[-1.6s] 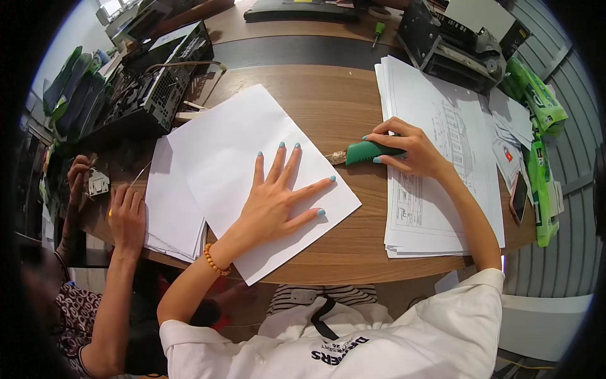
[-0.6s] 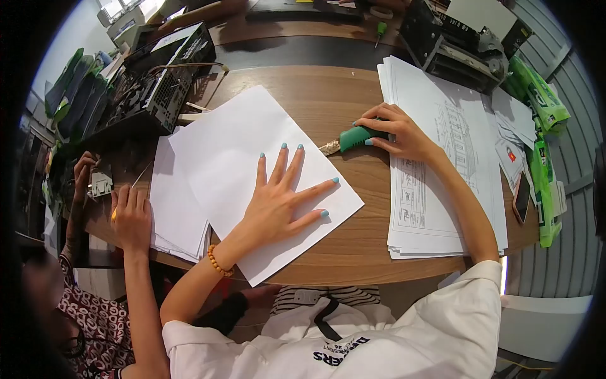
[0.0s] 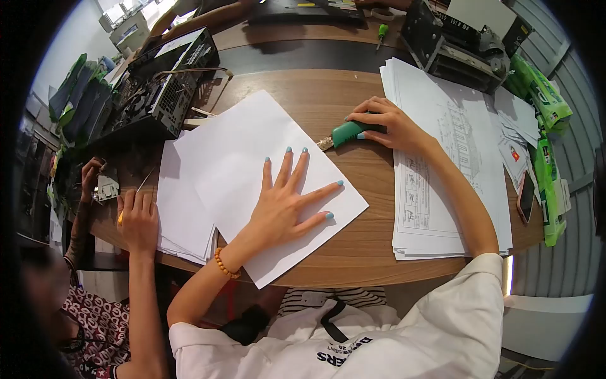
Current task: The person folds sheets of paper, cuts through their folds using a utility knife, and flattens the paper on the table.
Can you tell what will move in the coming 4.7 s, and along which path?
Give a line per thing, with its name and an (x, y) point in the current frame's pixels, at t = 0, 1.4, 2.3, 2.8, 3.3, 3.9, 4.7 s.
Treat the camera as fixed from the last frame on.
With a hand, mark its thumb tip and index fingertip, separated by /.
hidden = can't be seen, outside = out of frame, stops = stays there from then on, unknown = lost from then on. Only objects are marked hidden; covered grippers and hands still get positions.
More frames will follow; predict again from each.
green utility knife: (348, 133) (346, 125) (331, 112) (329, 108) (333, 108) (324, 96) (313, 87)
left hand: (326, 216)/(337, 186) (314, 180)/(284, 137) unknown
right hand: (366, 135)/(350, 119) (362, 135)/(349, 119) (349, 123)/(336, 108) (344, 119)/(331, 104) (344, 119)/(333, 104) (340, 107)/(327, 94) (333, 100)/(320, 86)

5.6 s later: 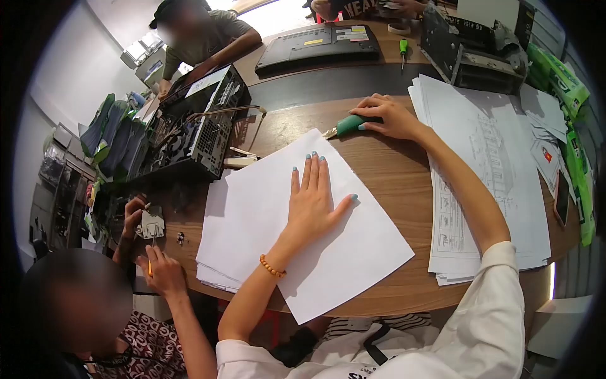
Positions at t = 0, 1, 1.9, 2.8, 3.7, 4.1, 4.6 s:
folded white paper sheets: hidden (313, 222) (330, 183) (257, 129) (257, 149) (256, 151) (270, 141)
right hand: (363, 126)/(352, 113) (356, 103)/(357, 87) (354, 137)/(348, 136) (343, 101)/(320, 93) (336, 131)/(298, 138) (334, 137)/(296, 142) (319, 154)/(307, 86)

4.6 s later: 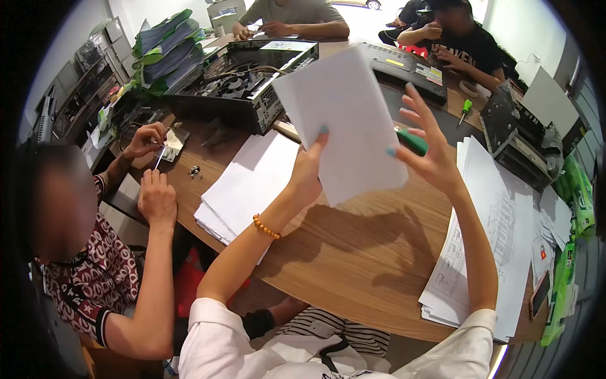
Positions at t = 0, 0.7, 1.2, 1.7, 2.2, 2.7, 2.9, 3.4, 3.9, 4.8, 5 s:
folded white paper sheets: (341, 125) (371, 142) (374, 144) (380, 155) (381, 164) (373, 156) (370, 153) (364, 145) (357, 140) (338, 123) (342, 117)
left hand: (325, 128)/(337, 125) (356, 151)/(366, 148) (358, 148)/(366, 148) (360, 153)/(365, 149) (362, 158)/(365, 157) (357, 154)/(357, 154) (350, 147)/(352, 147) (346, 142)/(350, 141) (341, 138)/(349, 137) (322, 123)/(325, 123) (326, 127)/(326, 123)
right hand: (386, 156)/(401, 98) (383, 144)/(385, 132) (409, 140)/(402, 141) (428, 136)/(412, 136) (429, 118)/(416, 122) (417, 124)/(406, 133) (411, 129)/(401, 136) (393, 143)/(388, 142) (399, 149)/(393, 146) (398, 158)/(397, 163) (401, 153)/(400, 160)

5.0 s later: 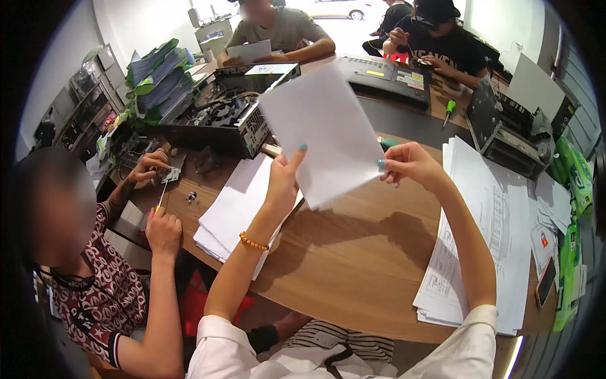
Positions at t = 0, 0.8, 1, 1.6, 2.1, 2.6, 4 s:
green utility knife: (389, 144) (434, 145) (474, 184) (475, 275) (465, 269) (438, 283) (405, 274)
folded white paper sheets: (321, 135) (350, 157) (353, 255) (356, 268) (321, 200) (324, 215) (336, 208)
left hand: (306, 147)/(307, 143) (292, 180)/(302, 171) (310, 239)/(326, 243) (308, 254)/(326, 254) (291, 208)/(293, 201) (348, 216)/(348, 186) (365, 232)/(358, 193)
right hand: (380, 163)/(381, 170) (435, 156)/(439, 141) (473, 197)/(478, 179) (476, 289)/(484, 266) (465, 287)/(475, 262) (442, 296)/(449, 273) (408, 293)/(415, 270)

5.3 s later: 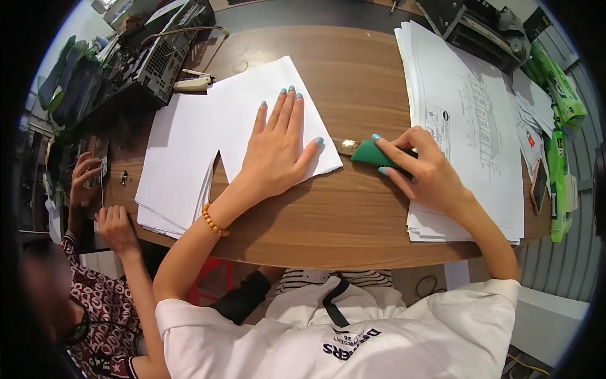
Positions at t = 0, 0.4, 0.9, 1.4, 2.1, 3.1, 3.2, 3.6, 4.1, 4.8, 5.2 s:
green utility knife: (369, 153) (362, 139) (361, 132) (367, 127) (367, 114) (357, 87) (356, 85) (357, 103) (357, 104) (352, 95) (368, 106)
right hand: (388, 172)/(378, 143) (379, 157)/(367, 128) (377, 150)/(365, 122) (379, 142)/(364, 119) (380, 130)/(363, 108) (364, 111)/(350, 88) (364, 111)/(351, 88) (352, 132)/(347, 103) (351, 137)/(349, 108) (343, 126)/(340, 97) (356, 134)/(353, 104)

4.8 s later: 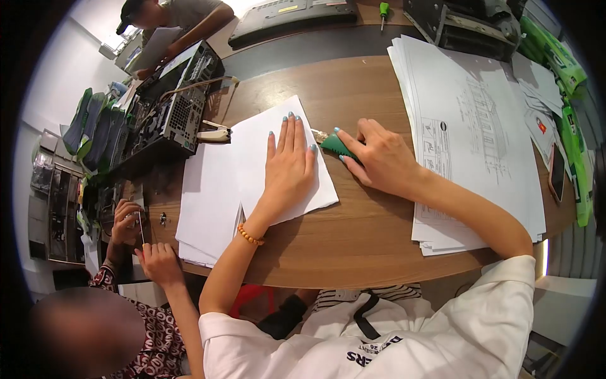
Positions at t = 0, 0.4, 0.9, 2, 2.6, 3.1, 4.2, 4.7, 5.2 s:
green utility knife: (335, 144) (349, 151) (346, 145) (218, 183) (290, 124) (245, 270) stops
folded white paper sheets: (282, 161) (285, 163) (288, 164) (285, 167) (282, 169) (289, 161) (295, 159) stops
right hand: (349, 159)/(342, 133) (361, 165)/(354, 137) (359, 154)/(354, 129) (352, 125)/(342, 102) (395, 86)/(390, 65) (309, 100)/(301, 86) (313, 97)/(317, 98) stops

